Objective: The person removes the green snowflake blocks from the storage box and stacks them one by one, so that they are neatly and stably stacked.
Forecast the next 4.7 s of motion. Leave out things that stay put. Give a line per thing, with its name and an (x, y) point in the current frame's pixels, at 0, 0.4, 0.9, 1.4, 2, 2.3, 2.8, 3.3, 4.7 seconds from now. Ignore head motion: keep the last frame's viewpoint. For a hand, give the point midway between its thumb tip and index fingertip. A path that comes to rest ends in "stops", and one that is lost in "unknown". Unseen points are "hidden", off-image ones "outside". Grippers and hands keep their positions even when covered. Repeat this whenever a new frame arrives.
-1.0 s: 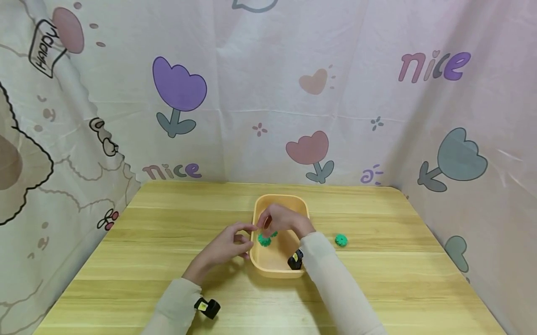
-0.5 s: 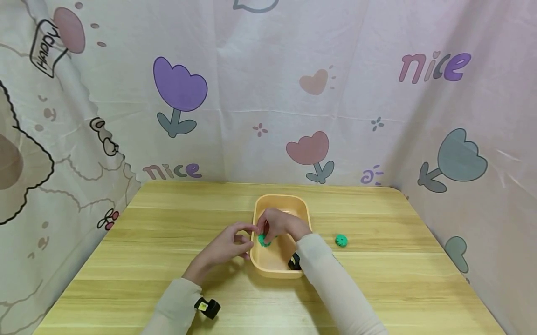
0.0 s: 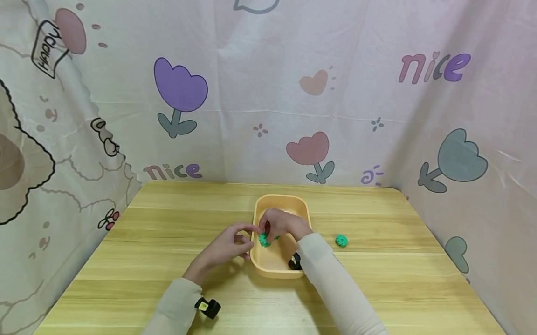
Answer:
green snowflake block: (263, 238) (263, 238) (264, 236) (274, 221) (301, 220) (314, 223) (333, 228) (340, 235) (341, 238)
right hand: (258, 242) (258, 243) (258, 240) (270, 225) (297, 224) (311, 227) (330, 232) (337, 237) (338, 242)

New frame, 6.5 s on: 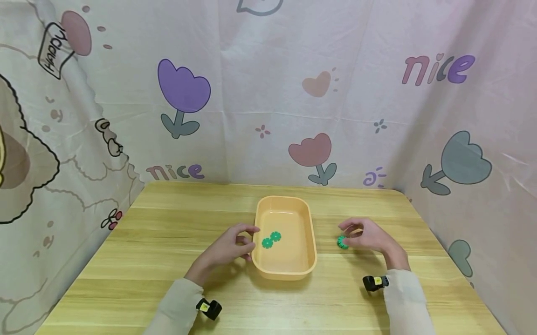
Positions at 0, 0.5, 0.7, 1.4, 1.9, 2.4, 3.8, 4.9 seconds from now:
right hand: (337, 237) (311, 225) (296, 222) (261, 233) (259, 245) (260, 248) (263, 247) (266, 247)

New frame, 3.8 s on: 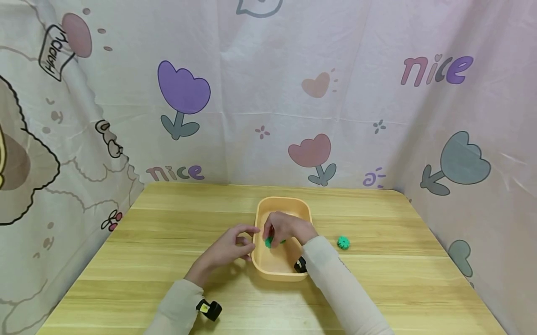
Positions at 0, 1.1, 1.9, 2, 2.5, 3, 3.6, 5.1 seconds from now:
green snowflake block: (268, 243) (270, 243) (275, 225) (278, 222) (299, 219) (326, 223) (343, 235) (343, 240)
right hand: (263, 247) (266, 247) (271, 230) (274, 228) (295, 224) (322, 228) (339, 240) (340, 247)

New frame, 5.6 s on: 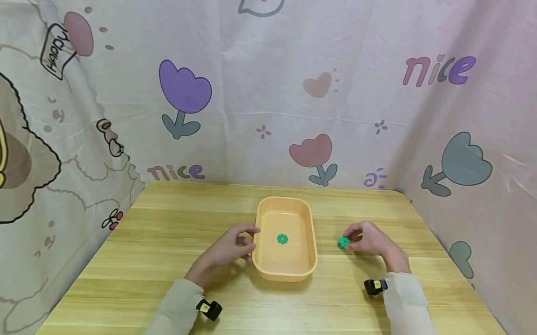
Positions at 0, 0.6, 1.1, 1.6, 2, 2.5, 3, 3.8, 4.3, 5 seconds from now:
green snowflake block: (282, 239) (282, 239) (282, 239) (282, 239) (280, 239) (279, 240) (277, 240) (293, 229) (319, 226) (339, 231)
right hand: (341, 247) (331, 236) (293, 235) (277, 240) (275, 243) (273, 245) (272, 244) (288, 233) (314, 230) (335, 236)

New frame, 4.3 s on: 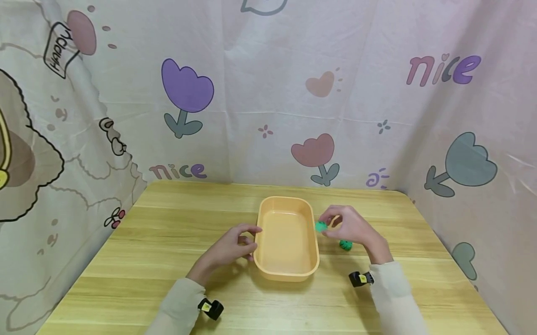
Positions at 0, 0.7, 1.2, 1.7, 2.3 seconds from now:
green snowflake block: (321, 226) (341, 231) (345, 238) stops
right hand: (316, 230) (337, 236) (342, 242) stops

